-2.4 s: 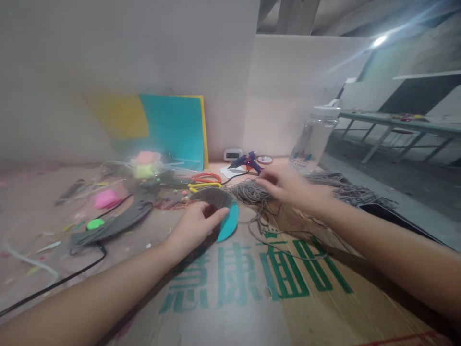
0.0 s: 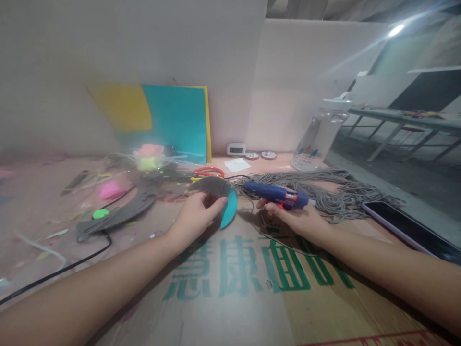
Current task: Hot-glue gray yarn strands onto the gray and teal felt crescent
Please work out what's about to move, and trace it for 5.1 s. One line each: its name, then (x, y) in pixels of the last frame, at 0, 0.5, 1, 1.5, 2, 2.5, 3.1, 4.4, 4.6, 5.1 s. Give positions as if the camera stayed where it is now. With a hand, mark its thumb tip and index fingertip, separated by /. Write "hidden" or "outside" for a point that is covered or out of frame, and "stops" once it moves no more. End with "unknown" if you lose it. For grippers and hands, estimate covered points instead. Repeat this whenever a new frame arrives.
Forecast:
blue hot glue gun: (277, 194) (275, 197) (275, 197) (275, 196) (274, 196) (275, 195) (275, 198) (275, 196) (282, 183) (264, 143)
right hand: (264, 204)/(262, 204) (262, 208)/(264, 207) (262, 206)/(263, 203) (262, 206)/(262, 201) (262, 206)/(260, 201) (261, 204)/(260, 198) (262, 206)/(263, 203) (260, 202)/(262, 198) (269, 188)/(271, 201) (259, 151)/(260, 152)

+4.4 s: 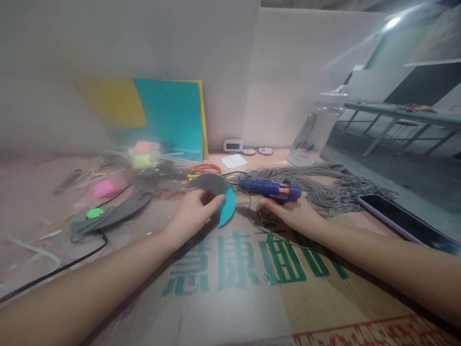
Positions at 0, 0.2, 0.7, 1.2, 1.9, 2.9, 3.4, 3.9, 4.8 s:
gray and teal felt crescent: (225, 187) (225, 188) (228, 192) (228, 191) (229, 192) (232, 195) (241, 188) (239, 203) (234, 197)
blue hot glue gun: (272, 190) (278, 178) (260, 139) (248, 151) stops
gray yarn strand: hidden (251, 218) (251, 218) (251, 218) hidden (246, 189) hidden hidden (237, 182)
left hand: (226, 196)/(219, 210) (226, 196)/(217, 211) (230, 200)/(218, 213) (229, 199)/(219, 210) (228, 201)/(220, 212) (232, 204)/(223, 215) (224, 189)/(228, 203) (233, 204)/(228, 213) (234, 203)/(226, 207)
right hand: (257, 198)/(259, 193) (266, 183)/(268, 196) (256, 146)/(257, 148) (248, 161)/(252, 158) (242, 199)/(240, 189) (251, 186)/(248, 178) (251, 191)/(258, 203) (249, 192)/(250, 203) (249, 200)/(239, 196)

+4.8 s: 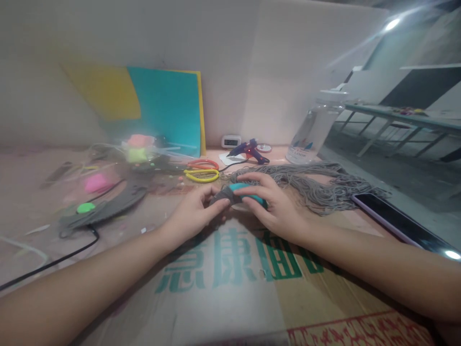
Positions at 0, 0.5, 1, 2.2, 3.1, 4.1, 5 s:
gray and teal felt crescent: (232, 193) (238, 216) (237, 216) (233, 195) (230, 192) (237, 190) (237, 193)
gray yarn strand: (235, 179) (232, 194) (237, 198) (236, 185) (239, 203) (222, 200) (222, 196)
left hand: (232, 200)/(223, 203) (233, 206)/(228, 211) (234, 207)/(227, 215) (232, 202)/(225, 207) (233, 203)/(230, 211) (222, 191)/(220, 200) (230, 203)/(219, 212)
right hand: (247, 196)/(236, 192) (243, 201)/(231, 191) (241, 202)/(238, 205) (246, 201)/(235, 198) (238, 195)/(240, 206) (238, 193)/(242, 201) (235, 199)/(241, 209)

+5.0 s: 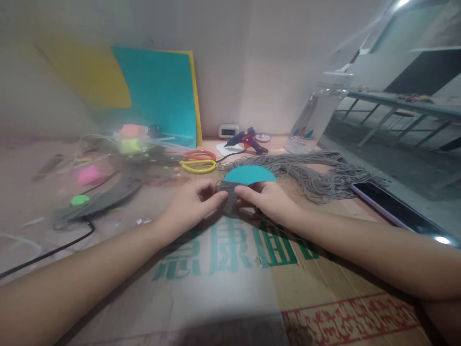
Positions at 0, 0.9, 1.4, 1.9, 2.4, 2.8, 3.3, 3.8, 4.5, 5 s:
gray and teal felt crescent: (233, 183) (233, 180) (231, 182) (231, 180) (230, 184) (233, 179) (240, 170) (240, 169) (238, 182) (236, 194)
gray yarn strand: (218, 186) (219, 187) (218, 188) (218, 183) (218, 182) (214, 188) (223, 187) (222, 187) (216, 194) (218, 200)
left hand: (227, 193)/(215, 202) (223, 185)/(220, 195) (221, 183)/(220, 192) (217, 182)/(218, 179) (217, 184)/(219, 189) (206, 171)/(216, 174) (215, 180)/(213, 186) (210, 176)/(210, 191) (211, 175)/(210, 178) (224, 187)/(227, 173)
right hand: (231, 188)/(237, 199) (237, 179)/(240, 194) (235, 182)/(238, 193) (236, 182)/(237, 195) (234, 187)/(237, 201) (237, 180)/(239, 194) (245, 168)/(247, 185) (245, 168)/(246, 186) (242, 181)/(242, 179) (243, 195)/(240, 187)

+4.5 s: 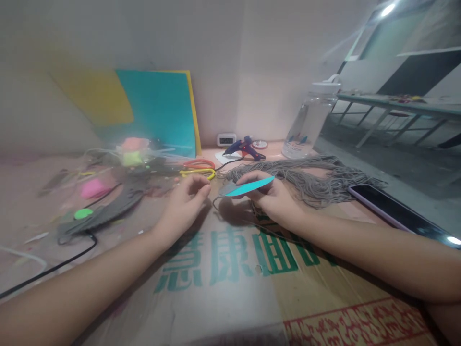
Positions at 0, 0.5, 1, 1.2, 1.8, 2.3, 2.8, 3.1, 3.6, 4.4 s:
gray and teal felt crescent: (236, 190) (234, 202) (229, 185) (232, 187) (226, 182) (226, 183) (228, 187) (230, 188) (227, 187) hidden
blue hot glue gun: (243, 147) (243, 147) (243, 147) (243, 147) (243, 147) (243, 147) (243, 147) (240, 145) (255, 132) (261, 197)
gray yarn strand: (215, 203) (217, 208) (219, 214) stops
left hand: (210, 184)/(209, 187) (223, 196)/(226, 181) (214, 188)/(209, 171) (217, 189)/(213, 179) (214, 188)/(207, 183) stops
right hand: (240, 189)/(239, 187) (241, 203)/(238, 195) (238, 190)/(232, 185) (239, 185)/(239, 191) (257, 169)/(255, 165) (267, 169)/(265, 169) (258, 152)/(257, 146) (242, 155)/(244, 150) (251, 147)/(249, 145) (258, 205)/(268, 203)

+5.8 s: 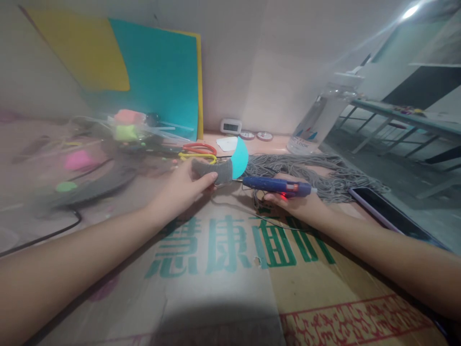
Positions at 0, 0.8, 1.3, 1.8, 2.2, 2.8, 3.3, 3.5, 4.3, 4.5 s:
gray and teal felt crescent: (230, 169) (230, 169) (231, 169) (232, 169) (233, 171) (234, 172) (235, 175) (235, 176) (237, 179) (238, 180)
blue hot glue gun: (278, 186) (280, 185) (280, 184) (281, 183) (283, 183) (285, 182) (287, 180) stops

